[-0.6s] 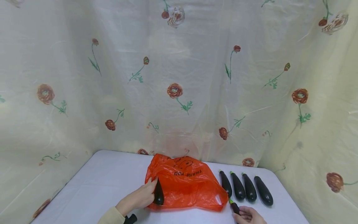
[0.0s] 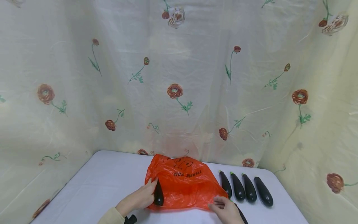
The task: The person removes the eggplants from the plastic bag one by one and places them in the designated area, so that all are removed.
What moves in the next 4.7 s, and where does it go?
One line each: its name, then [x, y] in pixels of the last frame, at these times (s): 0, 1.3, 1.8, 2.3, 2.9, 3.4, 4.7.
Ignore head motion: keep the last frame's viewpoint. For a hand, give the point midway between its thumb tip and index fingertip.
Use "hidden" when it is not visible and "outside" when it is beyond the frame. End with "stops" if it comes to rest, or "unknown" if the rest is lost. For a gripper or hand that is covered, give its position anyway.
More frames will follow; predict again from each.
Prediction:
right hand: [213, 196] [177, 188] [171, 188] [167, 189] [164, 193] [166, 192] unknown

